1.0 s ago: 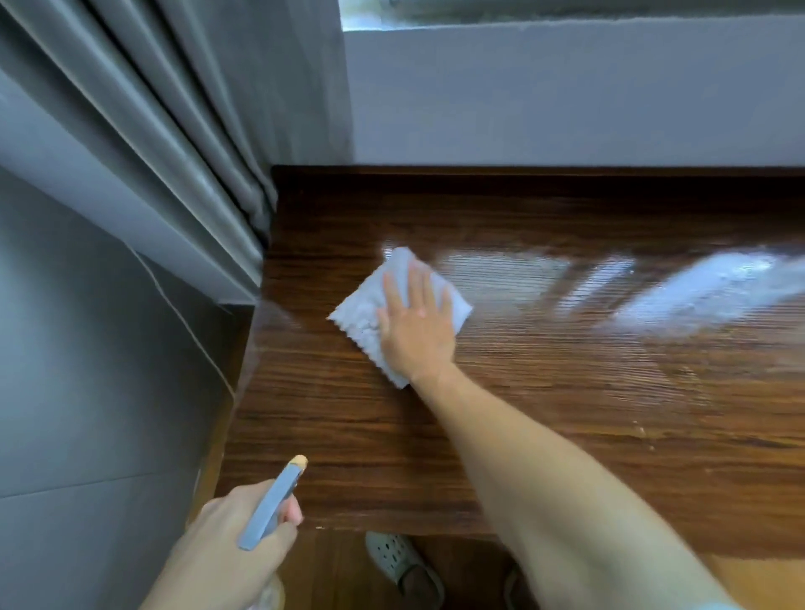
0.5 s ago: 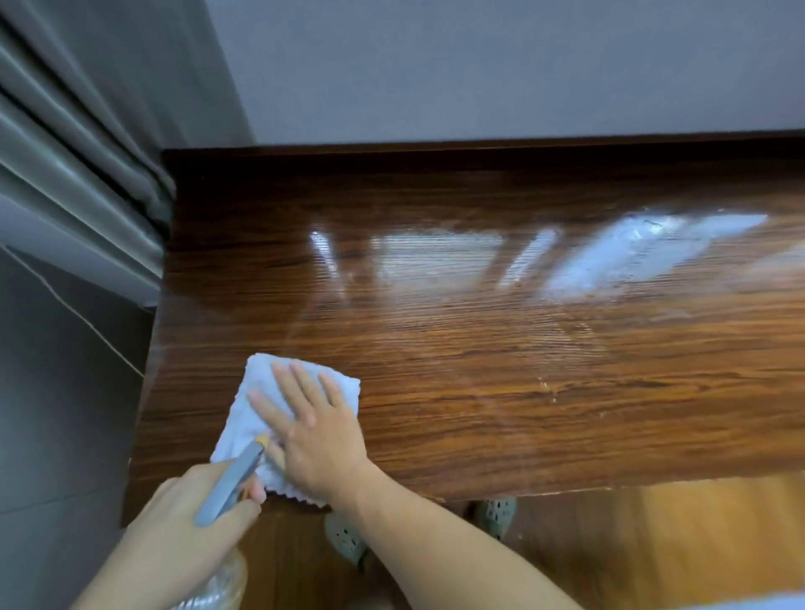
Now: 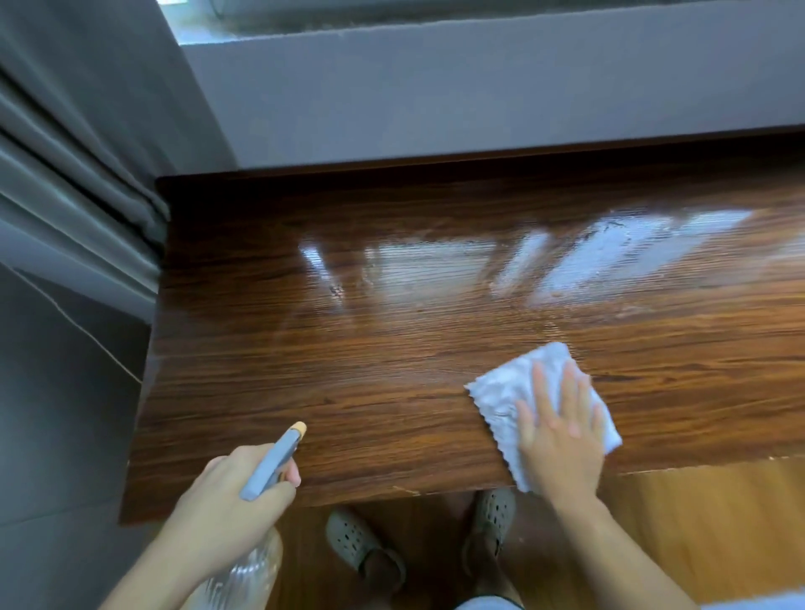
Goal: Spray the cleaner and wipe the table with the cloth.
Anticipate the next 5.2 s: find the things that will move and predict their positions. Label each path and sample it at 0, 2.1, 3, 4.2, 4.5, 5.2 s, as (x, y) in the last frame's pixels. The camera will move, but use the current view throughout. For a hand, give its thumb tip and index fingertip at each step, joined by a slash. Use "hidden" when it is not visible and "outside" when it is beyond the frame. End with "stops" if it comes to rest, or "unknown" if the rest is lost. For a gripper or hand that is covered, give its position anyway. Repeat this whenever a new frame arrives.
white cleaning cloth: (538, 413) (169, 376) (274, 368) (285, 367) (214, 474) (497, 461)
clear spray bottle: (245, 553) (92, 605) (107, 578) (119, 584) (68, 586) (340, 487)
left hand: (294, 488)/(297, 486) (110, 532)/(124, 515) (138, 473)/(153, 470) (154, 473)/(164, 475) (107, 472)/(98, 487) (369, 420)/(396, 396)
right hand: (530, 400)/(549, 371) (137, 384)/(137, 350) (257, 373)/(260, 335) (257, 374)/(269, 334) (161, 501)/(154, 460) (509, 465)/(485, 405)

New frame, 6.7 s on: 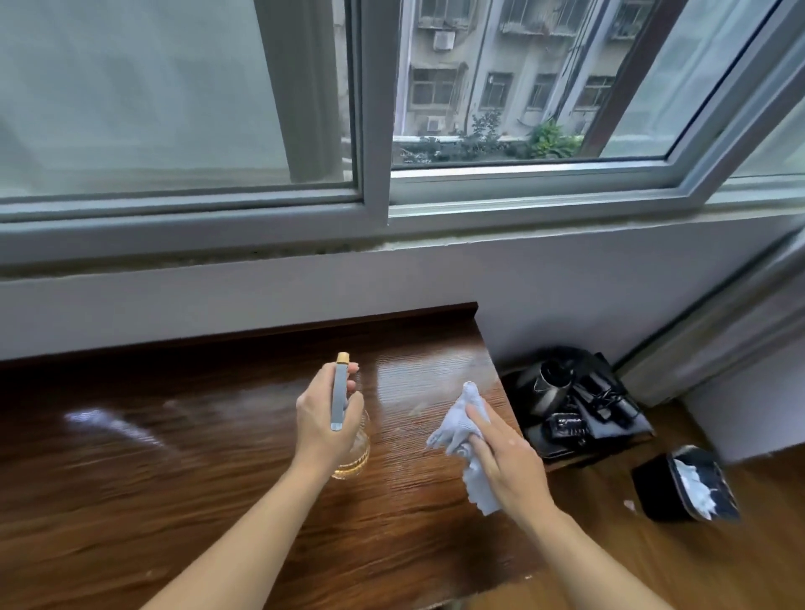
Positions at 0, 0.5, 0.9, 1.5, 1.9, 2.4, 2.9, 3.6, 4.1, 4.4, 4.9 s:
white cleaning cloth: (464, 444) (470, 372) (442, 354) (446, 362) (450, 356) stops
clear spray bottle: (347, 434) (390, 360) (383, 340) (375, 341) (375, 341) (375, 341) (375, 341) (375, 341) (375, 341) (376, 341) (391, 327)
left hand: (359, 388)/(357, 371) (408, 315)/(392, 307) (401, 304)/(378, 297) (399, 364)/(363, 352) (440, 350)/(428, 339) (424, 324)/(413, 329) (427, 351)/(427, 358) (458, 385)/(438, 351) (458, 384)/(431, 354) (418, 379)/(399, 358) (424, 368)/(412, 341)
right hand: (472, 435)/(466, 401) (475, 362)/(461, 343) (434, 352)/(424, 335) (468, 342)/(473, 344) (470, 342)/(474, 338) (470, 325)/(475, 320) (471, 354)/(482, 353) (477, 364)/(469, 352) (479, 372)/(478, 343) (481, 387)/(477, 356) (491, 436)/(486, 402)

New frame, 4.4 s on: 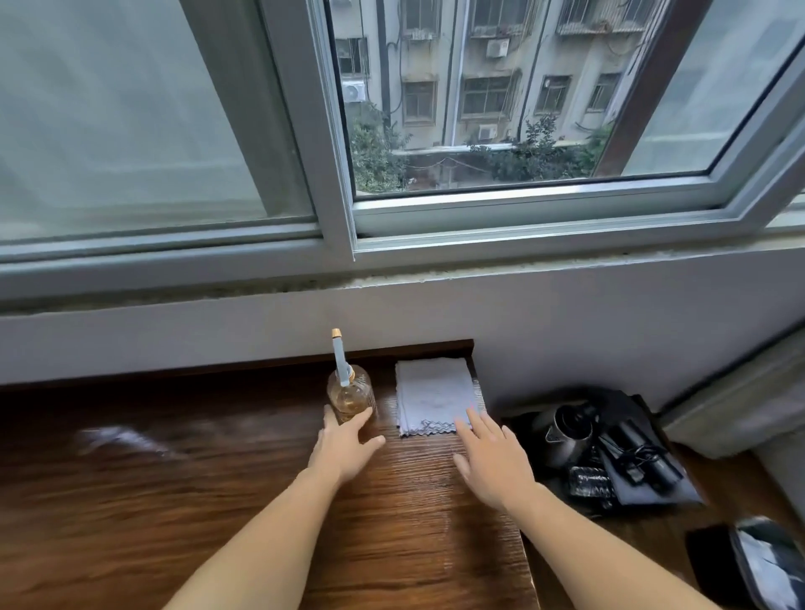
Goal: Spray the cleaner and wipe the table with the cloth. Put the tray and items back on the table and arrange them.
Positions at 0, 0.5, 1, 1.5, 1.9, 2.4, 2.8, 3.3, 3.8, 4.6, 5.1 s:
clear spray bottle: (348, 384) (369, 368) (370, 362) (376, 366) (369, 369) stops
left hand: (382, 435)/(369, 406) (394, 420)/(387, 386) (379, 395)/(371, 400) (370, 363)/(366, 351) (375, 399)/(345, 382) (446, 488)/(425, 457) (580, 509)/(541, 490) (663, 538)/(621, 514) (606, 482)/(583, 479) (544, 480)/(541, 468) (541, 481)/(542, 473)
right hand: (454, 450)/(456, 410) (465, 510)/(465, 465) (458, 505)/(461, 459) (451, 496)/(454, 454) (438, 471)/(457, 433) (483, 491)/(507, 459) (632, 542)/(640, 533) (767, 553)/(758, 543) (720, 478)/(720, 477) (656, 447)/(646, 443) (655, 450)/(650, 445)

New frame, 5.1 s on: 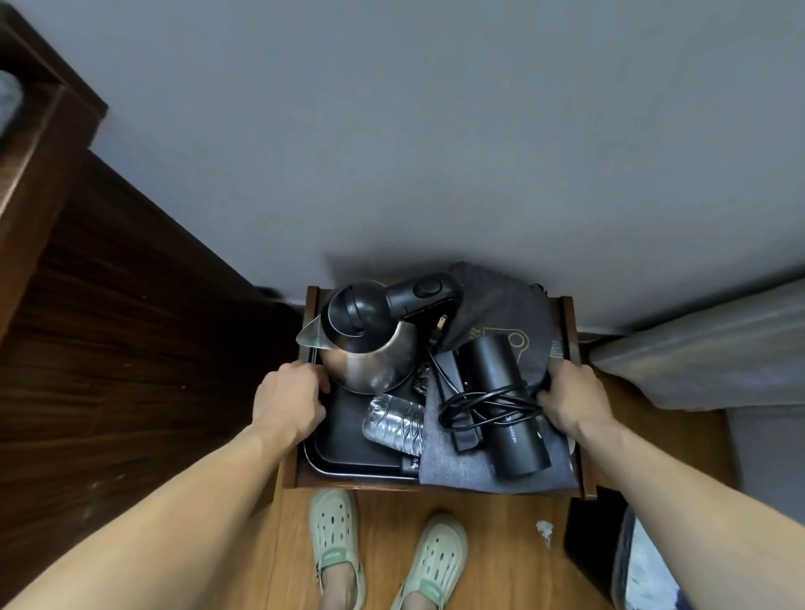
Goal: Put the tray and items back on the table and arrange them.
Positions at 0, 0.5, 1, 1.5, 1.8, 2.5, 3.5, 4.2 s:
black tray: (428, 405) (419, 428) (419, 481) hidden hidden hidden outside outside
steel electric kettle: (365, 336) (348, 358) (278, 373) hidden hidden hidden hidden outside
black hair dryer: (496, 405) (494, 437) (581, 495) hidden hidden hidden hidden outside
gray hair dryer bag: (498, 377) (497, 406) (577, 442) hidden hidden hidden hidden outside
water bottle with blue label: (398, 424) (386, 455) (368, 551) hidden hidden hidden hidden outside
left hand: (312, 400)/(328, 387) (291, 440)/(307, 422) (180, 547)/(195, 510) unknown
right hand: (544, 392)/(542, 383) (550, 413)/(544, 397) (644, 433)/(644, 415) unknown

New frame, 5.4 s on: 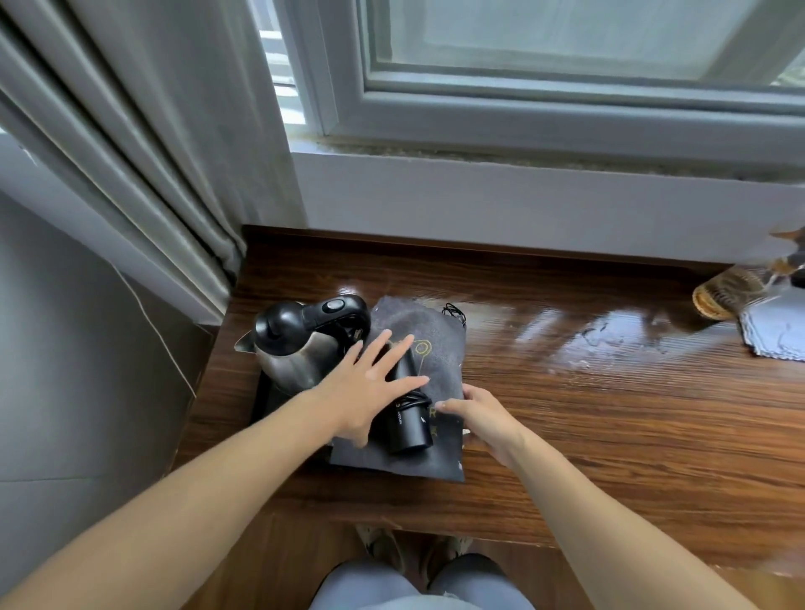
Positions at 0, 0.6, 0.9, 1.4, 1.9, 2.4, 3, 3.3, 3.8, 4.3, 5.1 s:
black hair dryer: (402, 405) (401, 409) (408, 404) (496, 372) (557, 381) (573, 398) (573, 375) stops
gray hair dryer bag: (413, 387) (409, 386) (419, 388) (604, 395) (678, 413) (680, 407) stops
water bottle with blue label: hidden (329, 426) (329, 426) (329, 426) (329, 426) (329, 426) (329, 426) (364, 433) (361, 435) (352, 415) (354, 374)
left hand: (360, 436)/(425, 368) (368, 412)/(422, 384) (384, 402)/(428, 376) (474, 385)/(489, 346) (545, 379)/(567, 352) (573, 390)/(598, 372) (543, 412)/(527, 361) (431, 451)/(422, 397) (365, 451)/(393, 414) (356, 439)/(355, 386) (368, 400)/(349, 351)
right hand: (435, 405)/(430, 393) (452, 419)/(441, 400) (464, 415)/(451, 396) (663, 431)/(649, 409) (755, 452)/(783, 447) (700, 460)/(705, 439) (601, 386)/(599, 370) (508, 392)/(501, 376) (454, 439)/(454, 424) (446, 390)/(444, 379) (450, 392)/(414, 364)

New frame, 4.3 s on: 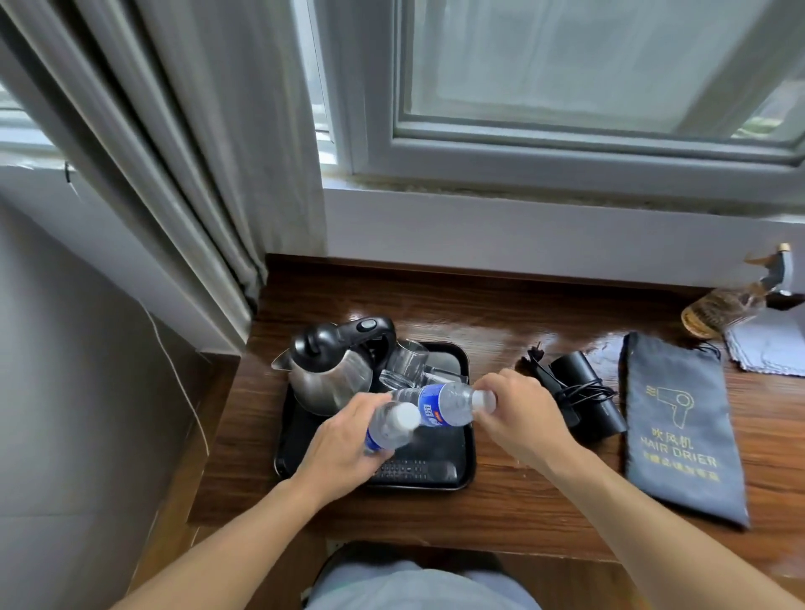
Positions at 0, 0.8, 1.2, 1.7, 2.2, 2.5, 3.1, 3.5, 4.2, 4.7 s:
water bottle with blue label: (387, 428) (386, 390) stops
clear drinking glass: (440, 379) (440, 379) (442, 371) (453, 364) (456, 366) (456, 366) (456, 366) (453, 363) (454, 348) (452, 352)
clear drinking glass: (405, 363) (405, 363) (405, 363) (405, 363) (405, 363) (414, 366) (412, 361) (412, 360) (413, 354) (421, 338)
left hand: (392, 450)/(390, 399) (399, 414)/(381, 367) (371, 402)/(359, 369) (398, 377)/(390, 342) (393, 385)/(402, 353) (393, 387)/(401, 355) (411, 342)/(414, 338) (416, 329)/(424, 323) (407, 343)/(405, 338) (413, 321)/(413, 304)
right hand: (477, 400)/(473, 391) (480, 403)/(445, 377) (455, 376)/(460, 391) (459, 372)/(458, 378) (433, 339)/(429, 334) (402, 347)/(416, 350) (418, 369)/(410, 362) (459, 371)/(454, 361) (465, 348)/(458, 347) (476, 354)/(474, 343)

